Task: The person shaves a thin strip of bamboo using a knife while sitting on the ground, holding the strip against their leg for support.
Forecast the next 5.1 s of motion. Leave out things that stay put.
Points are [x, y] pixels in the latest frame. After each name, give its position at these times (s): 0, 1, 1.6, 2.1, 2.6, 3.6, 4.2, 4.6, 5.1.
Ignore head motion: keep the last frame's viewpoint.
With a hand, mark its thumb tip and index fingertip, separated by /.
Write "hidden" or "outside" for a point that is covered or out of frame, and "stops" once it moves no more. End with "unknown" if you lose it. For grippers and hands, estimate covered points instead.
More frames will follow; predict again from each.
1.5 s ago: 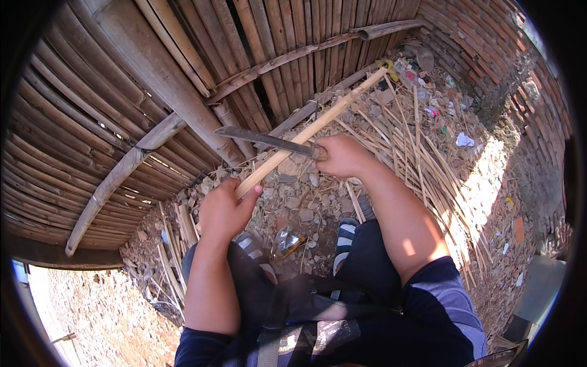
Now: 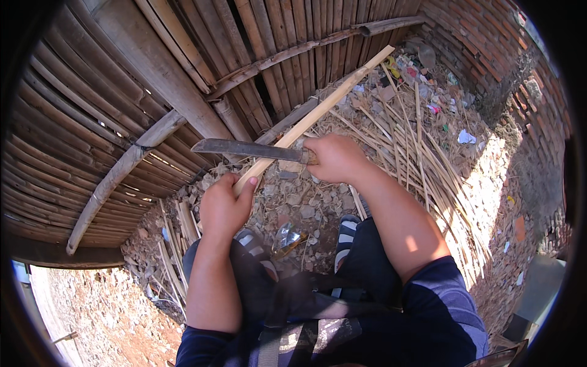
long dark knife with wooden handle: [259, 150] [288, 111] [270, 141] [277, 124] [306, 99] [288, 106] [270, 130] [279, 119] [272, 133]
right hand: [312, 168]/[310, 152] [325, 148]/[329, 135] [317, 162]/[317, 149] [319, 154]/[324, 137] [338, 143]/[341, 130] [324, 144]/[330, 130] [315, 157]/[316, 140] [323, 151]/[325, 138] [317, 157]/[315, 139]

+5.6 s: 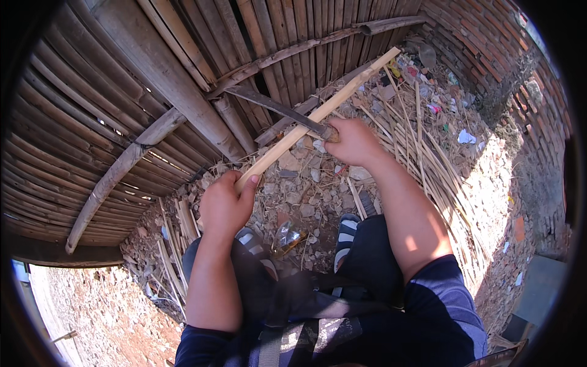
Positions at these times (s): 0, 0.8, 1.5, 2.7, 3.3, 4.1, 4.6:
long dark knife with wooden handle: [286, 111] [269, 121] [261, 138] [299, 96] [271, 133] [285, 118] [281, 126]
pale flat bamboo strip: [312, 120] [308, 108] [308, 115] [309, 114] [316, 120] [311, 126] [311, 131]
left hand: [256, 177]/[241, 180] [251, 173]/[237, 178] [254, 176]/[238, 177] [255, 176]/[239, 177] [260, 177]/[245, 177] [261, 181]/[243, 180] [264, 185]/[244, 181]
right hand: [326, 145]/[330, 131] [323, 151]/[324, 134] [314, 158]/[313, 141] [334, 138]/[336, 122] [319, 158]/[317, 139] [328, 149]/[328, 135] [321, 153]/[323, 135]

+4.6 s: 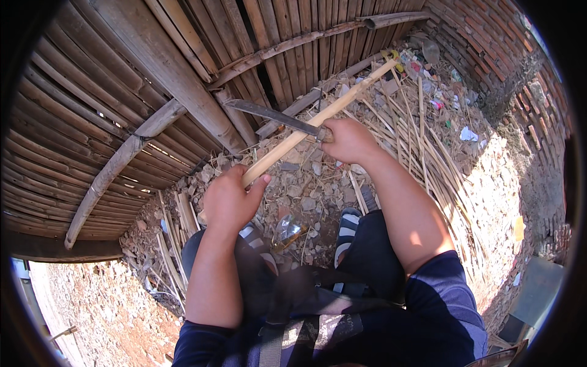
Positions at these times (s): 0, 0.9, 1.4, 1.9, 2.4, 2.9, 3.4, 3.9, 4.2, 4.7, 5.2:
long dark knife with wooden handle: [283, 118] [283, 127] [282, 130] [282, 133] [271, 132] [266, 135] [264, 139] [279, 116] [268, 132] [259, 139] [271, 118]
pale flat bamboo strip: [314, 123] [309, 133] [309, 136] [308, 138] [309, 126] [311, 122] [312, 122] [311, 117] [312, 120] [310, 111] [309, 107]
left hand: [266, 178]/[245, 173] [268, 180]/[244, 176] [268, 181]/[245, 177] [268, 182]/[245, 178] [254, 176]/[241, 175] [257, 174]/[243, 171] [257, 172]/[242, 172] [256, 170]/[242, 170] [257, 171]/[242, 171] [253, 168]/[238, 168] [250, 169]/[236, 170]
right hand: [324, 146]/[326, 128] [322, 153]/[324, 135] [321, 155]/[323, 138] [318, 157]/[322, 142] [318, 156]/[321, 141] [316, 159]/[319, 142] [317, 159]/[316, 143] [325, 145]/[328, 128] [318, 154]/[319, 138] [317, 157]/[319, 143] [325, 146]/[322, 130]

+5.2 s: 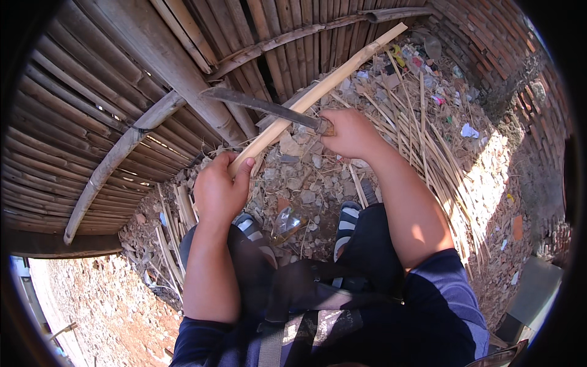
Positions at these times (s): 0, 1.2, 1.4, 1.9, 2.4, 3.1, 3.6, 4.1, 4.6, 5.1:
long dark knife with wooden handle: [271, 109] [261, 125] [302, 76] [314, 69] [295, 81] [285, 87] [275, 99] [259, 130] [258, 134] [261, 124]
pale flat bamboo strip: [310, 98] [309, 103] [308, 101] [310, 106] [312, 106] [311, 80] [286, 85] [303, 88] [313, 87] [320, 92]
left hand: [250, 160]/[235, 162] [252, 160]/[238, 164] [251, 160]/[237, 162] [250, 164]/[234, 166] [258, 172]/[239, 170] [253, 163]/[244, 173] [268, 168]/[249, 171] [269, 170]/[250, 167] [282, 180]/[266, 174] [285, 195]/[270, 187]
right hand: [325, 139]/[323, 122] [321, 148]/[319, 134] [333, 129]/[331, 121] [341, 125]/[340, 111] [337, 129]/[339, 109] [329, 133]/[336, 120] [325, 135]/[330, 125] [320, 150]/[317, 130] [324, 154]/[315, 131] [326, 157]/[317, 135]

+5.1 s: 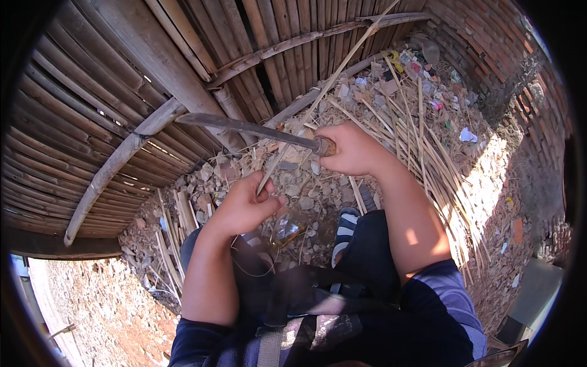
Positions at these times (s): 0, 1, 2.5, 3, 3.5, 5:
long dark knife with wooden handle: [260, 130] [271, 128] [261, 134] [262, 129] [256, 145] [254, 148]
right hand: [325, 164]/[316, 142] [329, 154]/[324, 139] [322, 149]/[322, 131] [324, 148]/[321, 131] [322, 157]/[317, 140] [315, 158]/[318, 142]

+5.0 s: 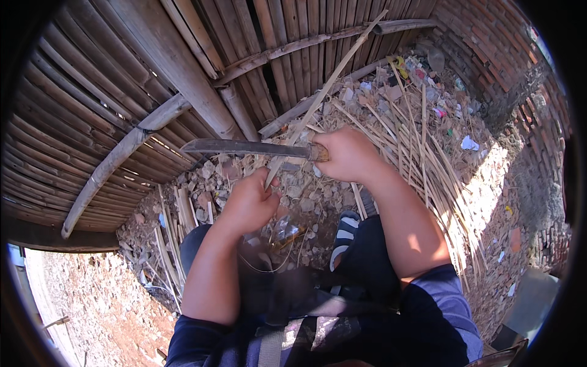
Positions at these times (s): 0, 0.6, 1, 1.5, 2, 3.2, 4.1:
long dark knife with wooden handle: [258, 149] [262, 142] [262, 139] [267, 130] [282, 105] [274, 118] [375, 65]
pale flat bamboo strip: [316, 103] [321, 103] [318, 104] [320, 102] [323, 98] [330, 105] [338, 129]
left hand: [277, 196]/[271, 187] [277, 193]/[272, 183] [277, 195]/[272, 185] [279, 199]/[277, 189] [281, 201]/[279, 191] [280, 200]/[275, 188] [278, 191]/[266, 175]
right hand: [319, 161]/[321, 145] [323, 160]/[323, 144] [323, 155]/[325, 140] [329, 150]/[331, 134] [334, 143]/[339, 132] [325, 151]/[333, 138] [353, 115]/[351, 109]

